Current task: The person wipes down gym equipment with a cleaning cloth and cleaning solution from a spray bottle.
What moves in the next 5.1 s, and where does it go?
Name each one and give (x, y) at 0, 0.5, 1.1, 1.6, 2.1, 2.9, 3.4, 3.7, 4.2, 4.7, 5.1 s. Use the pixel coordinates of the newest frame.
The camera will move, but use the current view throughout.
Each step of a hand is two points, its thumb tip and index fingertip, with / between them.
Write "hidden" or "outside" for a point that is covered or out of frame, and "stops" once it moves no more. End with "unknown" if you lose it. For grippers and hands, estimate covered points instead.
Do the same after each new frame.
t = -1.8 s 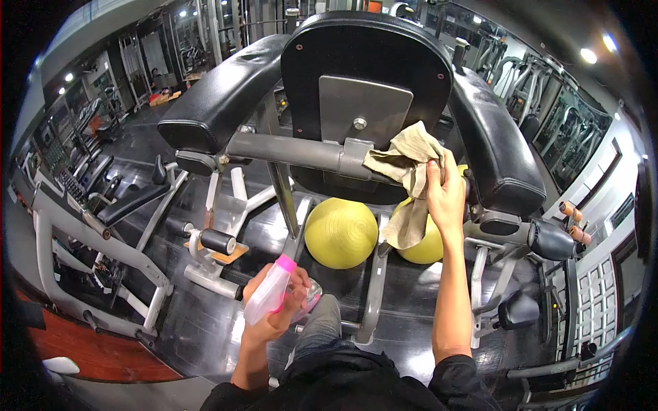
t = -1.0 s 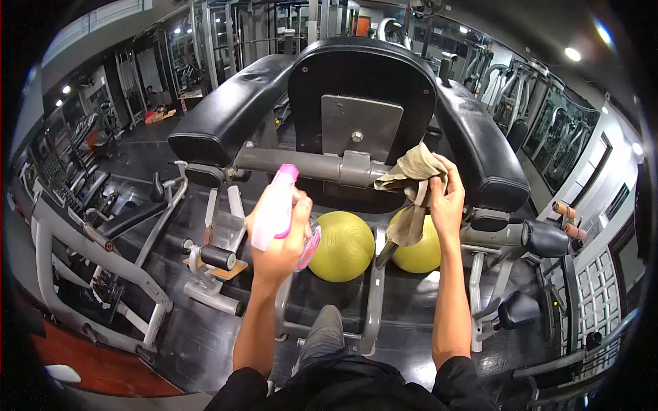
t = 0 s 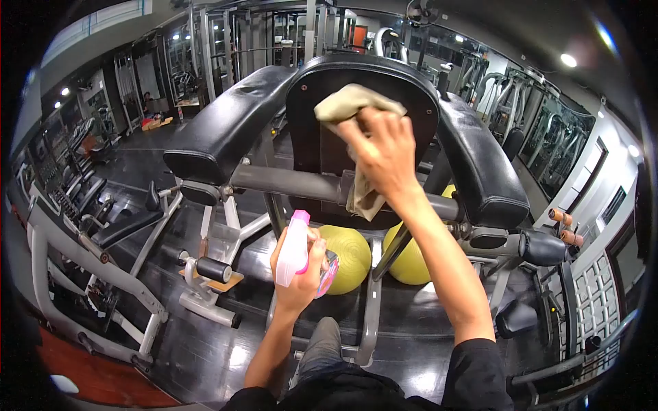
beige cleaning cloth: (357, 118) (362, 105) (340, 100) (321, 123) (407, 140) (325, 105) (313, 169) (322, 177) (335, 113) (349, 164) (400, 137)
clear and pink spray bottle: (304, 257) (296, 261) (301, 259) (304, 265) (304, 270) (301, 261) (286, 272) (290, 265) (275, 268) (279, 275) (288, 284)
left hand: (321, 244)/(315, 240) (311, 248)/(306, 243) (315, 246)/(311, 243) (319, 254)/(315, 251) (319, 258)/(313, 255) (312, 248)/(308, 244) (299, 260)/(293, 256) (307, 256)/(299, 246) (289, 260)/(284, 244) (291, 270)/(290, 256) (303, 282)/(305, 274)
right hand: (358, 137)/(345, 125) (363, 125)/(355, 111) (349, 131)/(340, 117) (312, 153)/(299, 135) (417, 162)/(406, 150) (303, 133)/(272, 112) (307, 187)/(278, 168) (346, 159)/(331, 140) (337, 146)/(309, 118) (357, 189)/(328, 170) (408, 142)/(437, 114)

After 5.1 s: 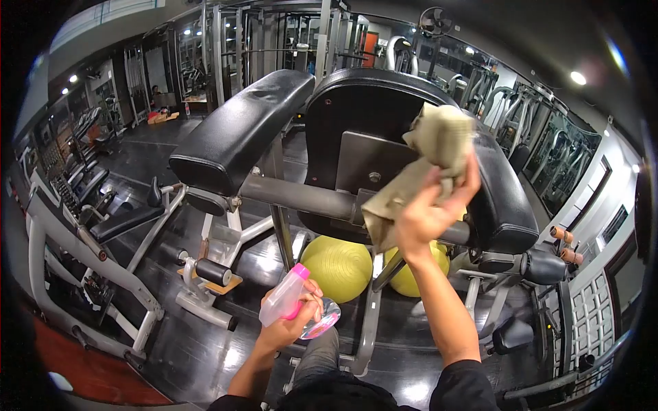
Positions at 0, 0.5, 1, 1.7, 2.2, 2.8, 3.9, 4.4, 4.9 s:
beige cleaning cloth: (427, 164) (369, 198) (452, 180) (431, 212) (448, 159) (421, 204) (282, 182) (271, 184) (274, 185)
clear and pink spray bottle: (298, 304) (306, 312) (309, 315) (327, 317) (326, 316) (298, 320) (252, 313) (248, 313) (256, 320)
left hand: (314, 303)/(316, 295) (323, 311)/(324, 302) (326, 314)/(327, 306) (344, 317)/(344, 308) (342, 315)/(343, 306) (311, 316)/(308, 304) (262, 307)/(257, 296) (255, 308)/(251, 298) (265, 313)/(260, 303)
right hand: (434, 170)/(466, 144) (380, 227)/(360, 203) (460, 183)/(490, 156) (454, 209)/(449, 196) (432, 191)/(432, 153) (440, 209)/(448, 194) (279, 216)/(260, 198) (269, 216)/(263, 177) (264, 199)/(263, 171)

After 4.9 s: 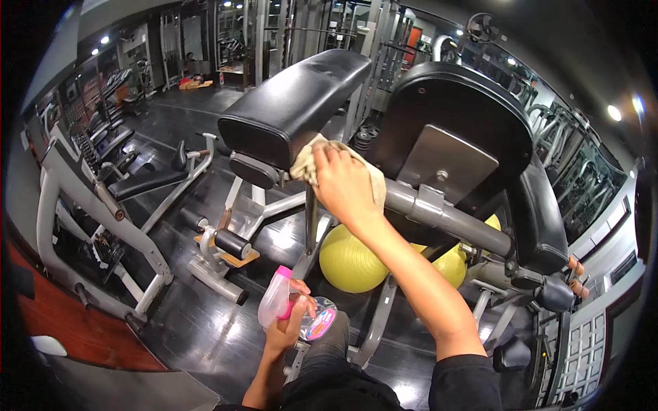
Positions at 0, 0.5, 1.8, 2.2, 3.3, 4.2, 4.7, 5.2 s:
beige cleaning cloth: (331, 164) (396, 217) (493, 263) (421, 221) (413, 202) (439, 216) (478, 235) (479, 240)
clear and pink spray bottle: (293, 306) (304, 286) (403, 280) (355, 288) (338, 295) (353, 299) (365, 302) (355, 306)
left hand: (304, 300)/(301, 289) (318, 277)/(316, 267) (422, 281)/(420, 278) (373, 280)/(370, 274) (355, 287)/(354, 282) (369, 292)/(368, 285) (381, 298)/(381, 291) (372, 300)/(372, 293)
right hand: (318, 177)/(322, 148) (400, 246)/(392, 211) (473, 269)/(501, 253) (398, 240)/(405, 203) (420, 221)/(421, 195) (406, 242)/(432, 205) (467, 257)/(484, 227) (486, 216)/(488, 224)

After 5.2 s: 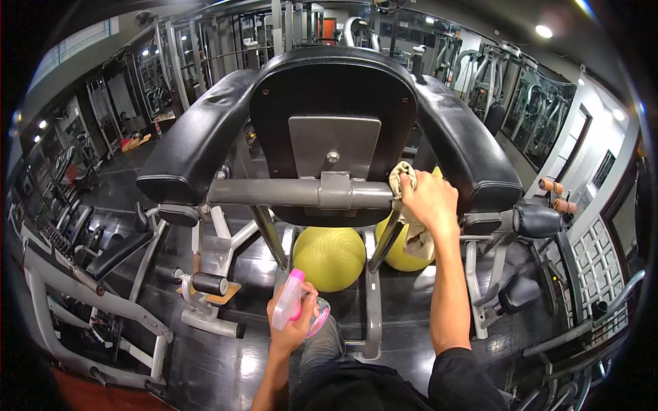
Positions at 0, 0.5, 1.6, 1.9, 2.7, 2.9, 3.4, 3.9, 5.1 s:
beige cleaning cloth: (409, 203) (415, 194) (370, 226) (361, 238) (363, 239) (356, 221) (339, 236) (321, 222) (304, 218)
clear and pink spray bottle: (298, 306) (307, 306) (285, 301) (290, 303) (300, 313) (296, 313) (297, 313) (294, 310) (268, 318)
left hand: (313, 296)/(309, 290) (321, 296)/(320, 292) (292, 292)/(286, 284) (297, 294)/(291, 286) (308, 303)/(304, 297) (306, 304)/(301, 296) (307, 302)/(303, 296) (305, 299)/(302, 294) (276, 308)/(271, 303)
right hand: (407, 177)/(416, 184) (417, 205)/(428, 179) (344, 218)/(355, 203) (348, 245)/(355, 233) (355, 244)/(373, 232) (336, 232)/(340, 225) (336, 251)/(333, 239) (308, 231)/(294, 220) (310, 231)/(303, 222)

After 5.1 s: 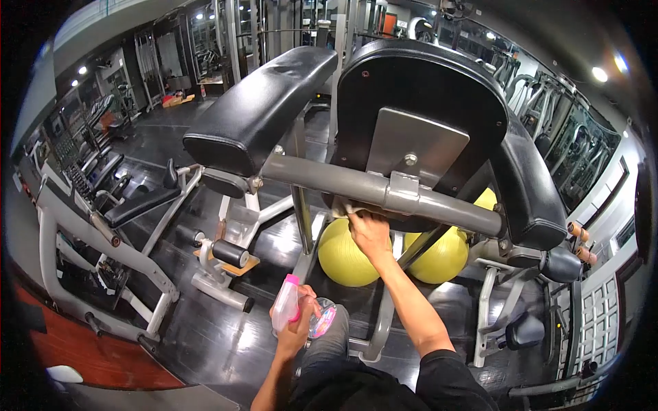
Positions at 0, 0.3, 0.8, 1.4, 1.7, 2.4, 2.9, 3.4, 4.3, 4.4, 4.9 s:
beige cleaning cloth: (352, 211) (371, 232) (364, 214) (356, 212) (341, 210) (422, 233) (422, 231) (451, 214) (465, 284) (450, 321) (482, 342)
clear and pink spray bottle: (299, 308) (295, 307) (299, 305) (302, 301) (314, 302) (330, 304) (345, 306) (375, 313) (435, 315) (442, 306) (479, 299)
left hand: (310, 300)/(307, 294) (306, 297)/(303, 291) (311, 296)/(307, 289) (315, 293)/(311, 287) (327, 294)/(323, 287) (343, 296)/(341, 290) (357, 299)/(356, 291) (389, 308)/(390, 301) (449, 316)/(451, 310) (456, 307)/(457, 303) (494, 300)/(495, 297)
right hand: (354, 225)/(349, 215) (358, 246)/(357, 228) (354, 221)/(363, 207) (336, 215)/(331, 197) (339, 219)/(320, 207) (422, 245)/(404, 234) (418, 245)/(417, 233) (443, 236)/(453, 206) (468, 292)/(471, 277) (474, 321)/(472, 308) (501, 346)/(502, 331)

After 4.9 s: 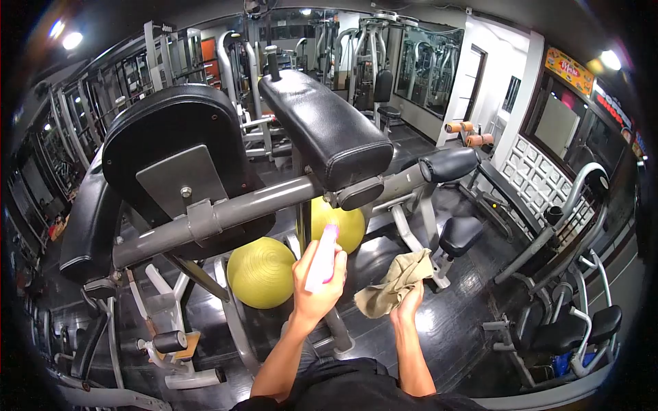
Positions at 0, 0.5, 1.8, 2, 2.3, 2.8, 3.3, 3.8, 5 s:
beige cleaning cloth: (396, 283) (366, 179) (382, 156) (354, 199) (390, 176) (363, 177) (376, 206) (374, 205) (344, 203)
clear and pink spray bottle: (323, 263) (321, 285) (301, 291) (304, 292) (301, 296) (289, 296) (286, 296) (295, 289) (298, 284)
left hand: (341, 254)/(339, 251) (339, 276)/(336, 273) (317, 282)/(313, 278) (321, 282)/(317, 278) (317, 286)/(313, 282) (303, 286)/(300, 281) (300, 287)/(296, 283) (309, 280)/(307, 275) (310, 273)/(306, 266)
right hand: (419, 274)/(410, 261) (352, 200)/(365, 175) (368, 167)/(387, 149) (348, 218)/(352, 193) (382, 182)/(397, 162) (357, 187)/(366, 163) (373, 209)/(378, 193) (368, 214)/(375, 191) (339, 223)/(334, 205)

